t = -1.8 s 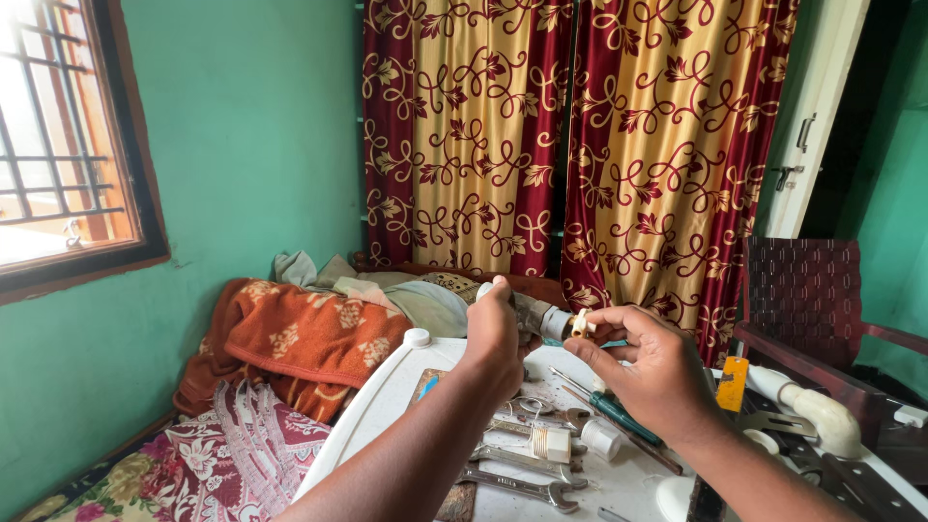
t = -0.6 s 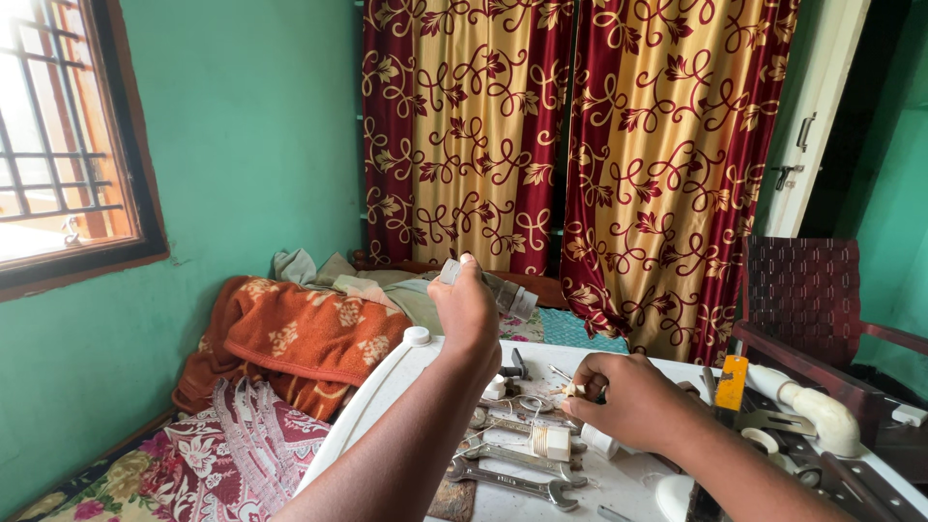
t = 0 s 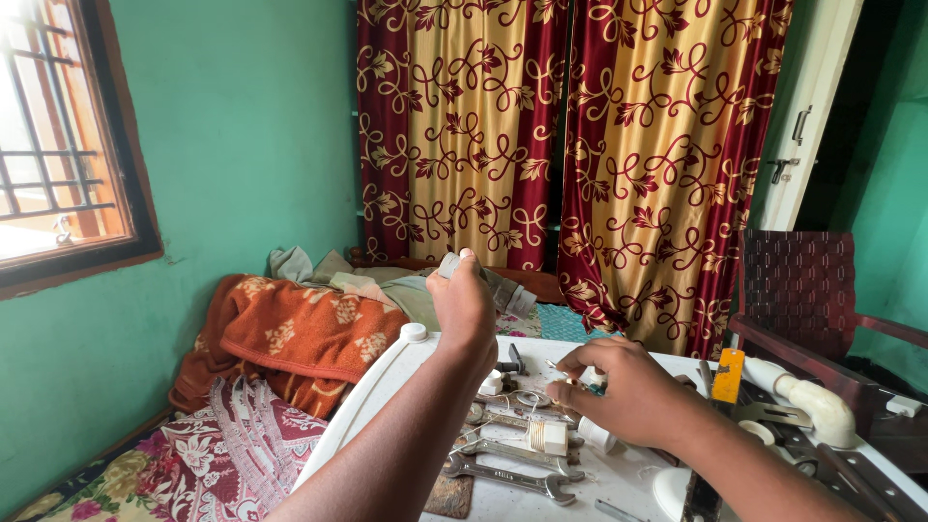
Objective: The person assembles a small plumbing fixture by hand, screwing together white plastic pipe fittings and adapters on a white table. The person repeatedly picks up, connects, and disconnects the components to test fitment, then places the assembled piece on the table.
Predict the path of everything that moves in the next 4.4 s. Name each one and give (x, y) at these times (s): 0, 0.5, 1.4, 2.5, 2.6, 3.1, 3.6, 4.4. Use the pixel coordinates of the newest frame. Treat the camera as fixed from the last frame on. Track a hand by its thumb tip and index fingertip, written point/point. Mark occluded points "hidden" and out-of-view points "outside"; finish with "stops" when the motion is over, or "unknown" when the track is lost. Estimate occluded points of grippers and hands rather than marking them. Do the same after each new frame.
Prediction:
metal valve with grey end fitting: (480, 280) (496, 295) (507, 298) (539, 299) (543, 297) (544, 294) stops
grey threaded adapter: (518, 300) (527, 307) (531, 334) (576, 334) (576, 335) (595, 317) (592, 316) (590, 311)
beige ribbed pipe adapter: (547, 436) (548, 417) (604, 371) stops
cream hexagonal socket fitting: hidden hidden (627, 378) (644, 445) stops
left hand: (465, 254)/(457, 265) (474, 264)/(497, 273) (500, 270)/(490, 277) (537, 267)/(554, 282) (545, 270)/(542, 284) (568, 289)/(557, 290) (566, 281)/(546, 279) (562, 278)/(551, 279)
right hand: (545, 395)/(564, 370) (548, 440)/(545, 399) (615, 378)/(613, 349) (597, 318)/(583, 350) (588, 324)/(572, 351) (580, 333)/(590, 307) (607, 309)/(588, 320) (578, 329)/(586, 316)

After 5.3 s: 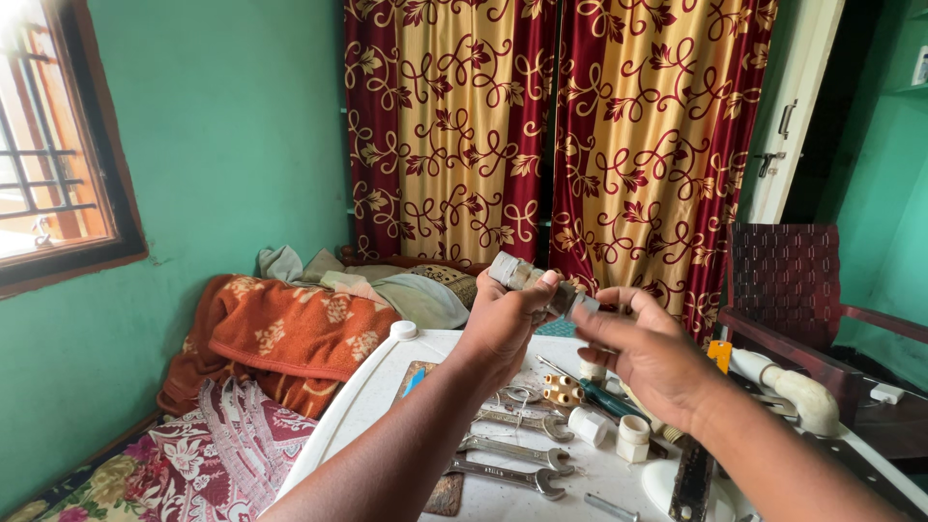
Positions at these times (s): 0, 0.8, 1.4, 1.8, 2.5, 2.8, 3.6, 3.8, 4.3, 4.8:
left hand: (551, 278)/(530, 269) (560, 283)/(536, 271) (560, 285)/(534, 273) (559, 287)/(533, 274) (560, 286)/(535, 274) (560, 283)/(549, 276) (562, 286)/(538, 274) stops
right hand: (593, 311)/(597, 303) (575, 325)/(585, 304) (599, 294)/(580, 318) (585, 318)/(586, 305) (588, 314)/(591, 297) (594, 307)/(588, 300) (588, 314)/(592, 295) (598, 299)/(575, 310) stops

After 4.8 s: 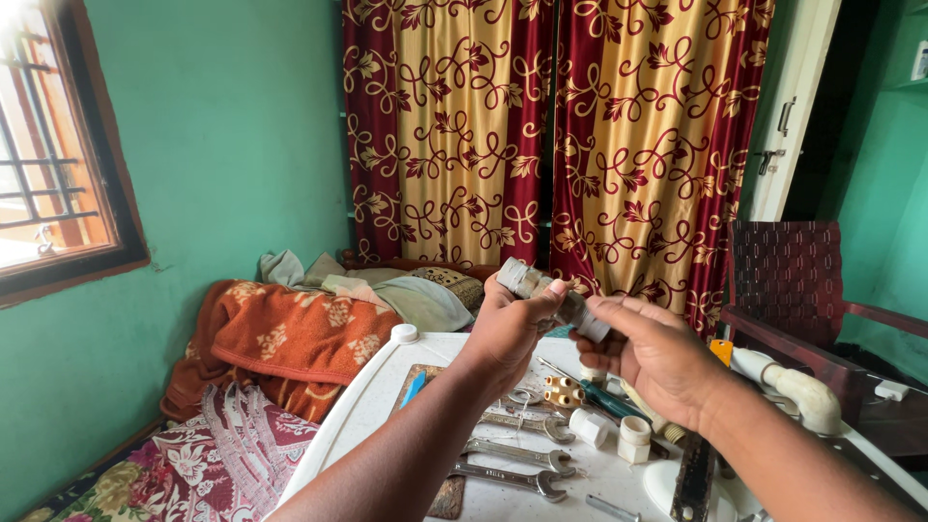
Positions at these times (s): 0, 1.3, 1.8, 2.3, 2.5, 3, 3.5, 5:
metal valve with grey end fitting: (538, 289) (534, 286) (520, 284) (521, 287) (522, 290) (526, 291) stops
grey threaded adapter: (593, 325) (590, 321) (553, 421) (549, 435) stops
white threaded adapter: (589, 426) (589, 426) (592, 428) (595, 429) (583, 425) (583, 376) (588, 303) (579, 313)
left hand: (560, 285)/(540, 275) (553, 285)/(530, 271) (544, 275)/(517, 270) (542, 268)/(545, 279) (531, 271)/(539, 275) (539, 274)/(544, 278) (543, 276)/(551, 283) (547, 278)/(552, 286)
right hand: (600, 301)/(582, 308) (597, 317)/(592, 304) (551, 440)/(550, 408) (603, 465)/(605, 411) (597, 434)/(599, 412) (575, 399)/(580, 361) (590, 326)/(590, 290) (601, 300)/(587, 318)

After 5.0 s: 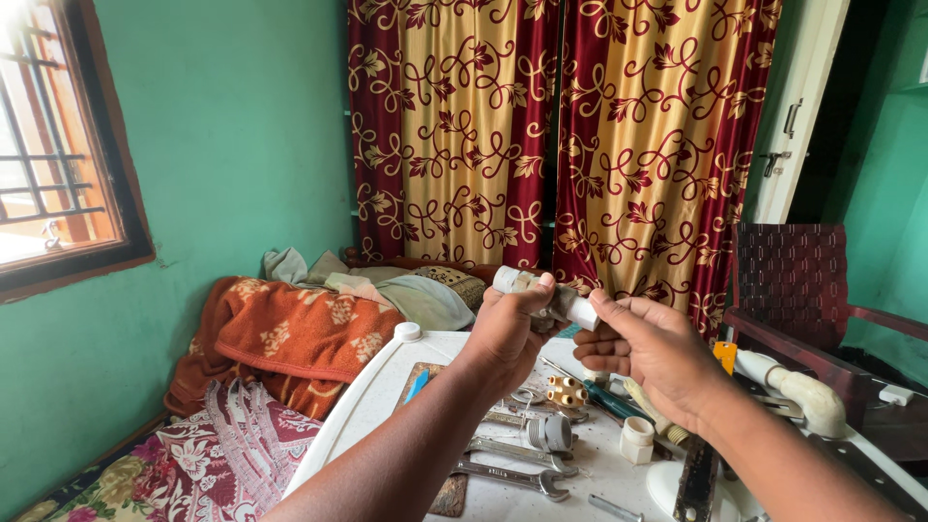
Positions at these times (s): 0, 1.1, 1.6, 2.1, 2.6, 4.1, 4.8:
right hand: (604, 299)/(589, 317) (588, 326)/(592, 298) (574, 321)/(590, 309) (579, 335)/(590, 301) (575, 339)/(595, 293) (577, 334)/(583, 307) (567, 343)/(588, 297)

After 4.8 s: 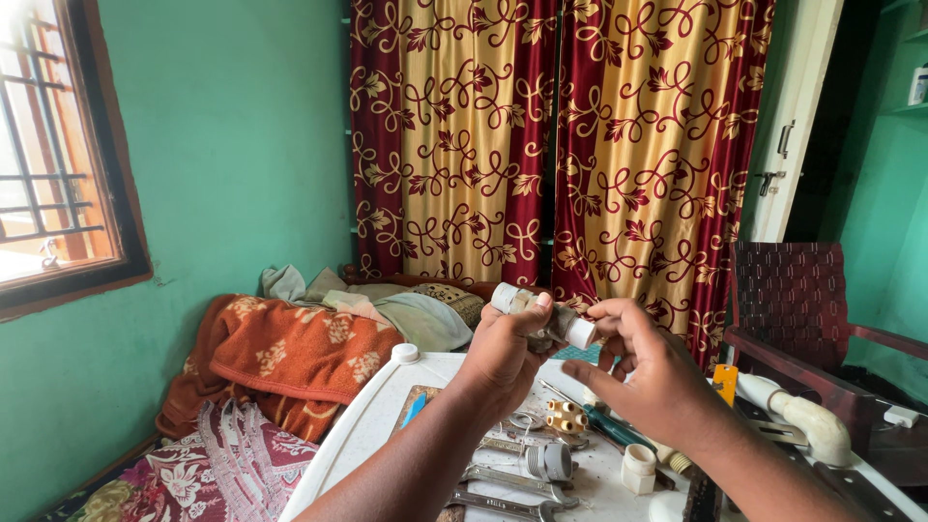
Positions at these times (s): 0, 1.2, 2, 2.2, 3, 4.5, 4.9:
right hand: (569, 369)/(589, 321) (571, 364)/(590, 312) (577, 361)/(582, 326) (575, 354)/(588, 329) (580, 354)/(589, 330) (594, 338)/(584, 337) (593, 336)/(575, 355)

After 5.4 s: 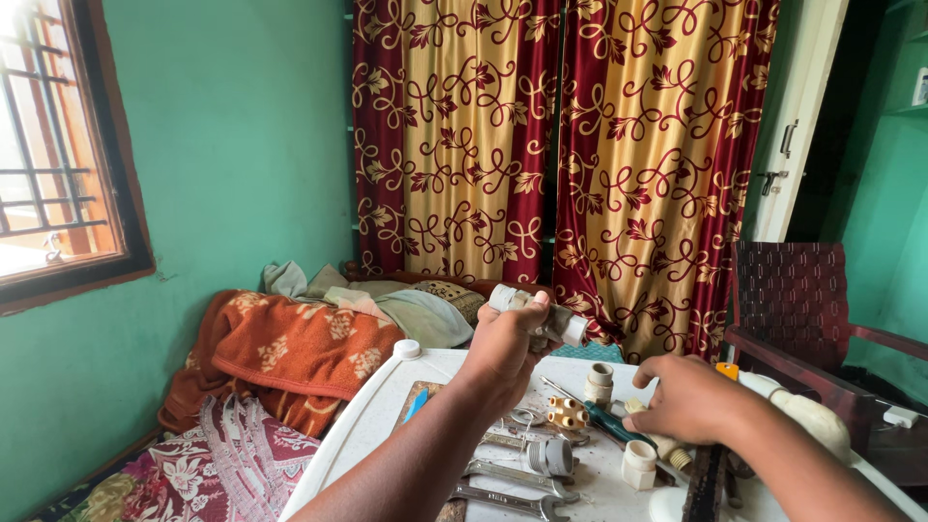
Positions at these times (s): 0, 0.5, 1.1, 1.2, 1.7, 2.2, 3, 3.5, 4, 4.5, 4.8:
metal valve with grey end fitting: (528, 310) (520, 309) (510, 306) (508, 305) (507, 303) (508, 304) (514, 304) stops
white threaded adapter: (576, 331) (562, 313) (549, 306) (547, 305) (549, 309) (549, 309) (558, 316) stops
yellowish pipe piece with collar: (657, 434) (644, 348) (598, 307) (595, 311) (593, 316) (595, 325) (602, 327) (604, 334) (606, 336) stops
left hand: (545, 297)/(548, 301) (523, 285)/(537, 296) (510, 281)/(528, 291) (507, 280)/(524, 289) (512, 282)/(503, 291) (513, 282)/(499, 289) (523, 288)/(503, 291) (525, 287)/(504, 287) stops
right hand: (628, 427)/(643, 384) (643, 330)/(640, 309) (624, 323)/(620, 296) (621, 332)/(615, 304) (621, 321)/(615, 307) (599, 349)/(600, 319) (606, 334)/(599, 326) (587, 365)/(602, 309) (598, 344)/(602, 336) (599, 339)/(595, 323) (588, 362)/(601, 325)

